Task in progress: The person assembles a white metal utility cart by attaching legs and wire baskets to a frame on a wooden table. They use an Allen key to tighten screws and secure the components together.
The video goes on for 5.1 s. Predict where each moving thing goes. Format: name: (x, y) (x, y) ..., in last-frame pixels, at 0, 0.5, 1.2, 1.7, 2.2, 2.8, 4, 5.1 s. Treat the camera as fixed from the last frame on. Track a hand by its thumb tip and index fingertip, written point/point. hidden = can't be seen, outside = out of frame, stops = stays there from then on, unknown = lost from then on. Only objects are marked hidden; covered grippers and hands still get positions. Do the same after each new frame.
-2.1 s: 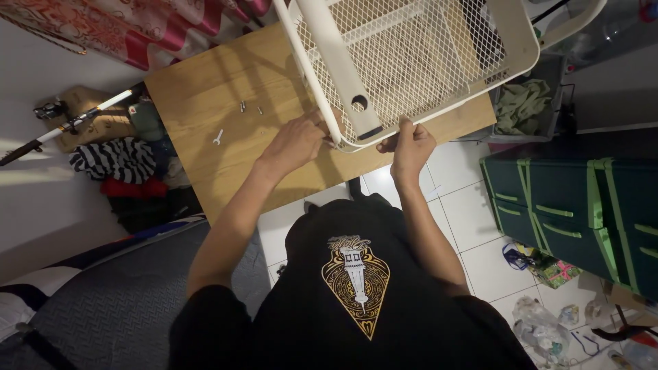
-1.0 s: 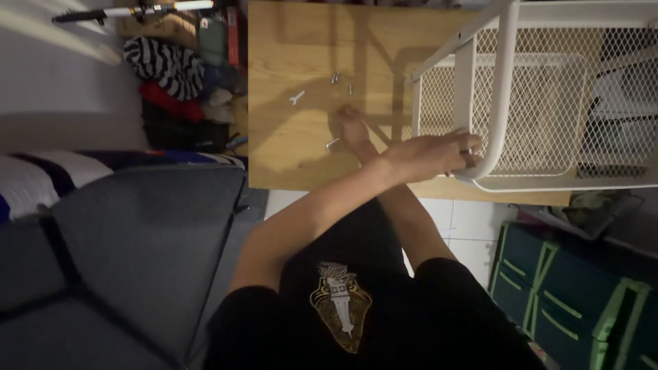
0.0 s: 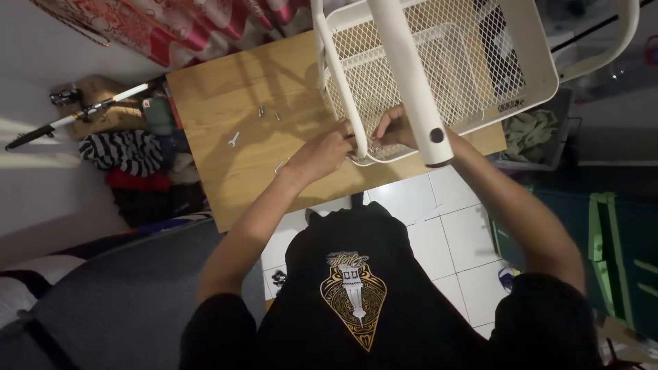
right hand: (378, 144)/(381, 139) (377, 148)/(380, 141) (379, 155)/(374, 142) (370, 154)/(365, 141) (367, 159)/(359, 153) (367, 161)/(358, 155) (366, 157)/(360, 156) (359, 145)/(364, 153)

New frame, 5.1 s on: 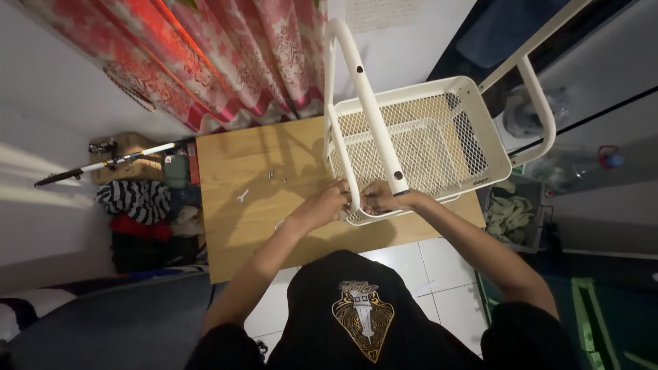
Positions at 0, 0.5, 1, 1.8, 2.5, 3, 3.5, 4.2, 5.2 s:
white wire mesh cart basket: (422, 147) (423, 148) (428, 166) (419, 173) (429, 179) (432, 178) (431, 175) (432, 163) (435, 164)
left hand: (343, 211)/(361, 204) (341, 208)/(357, 207) (349, 212)/(361, 202) (354, 223)/(366, 206) (360, 226)/(368, 199) (351, 220)/(370, 207) (349, 215)/(365, 208) stops
right hand: (359, 203)/(362, 211) (362, 212)/(361, 211) (368, 210)/(365, 210) (379, 214)/(373, 215) stops

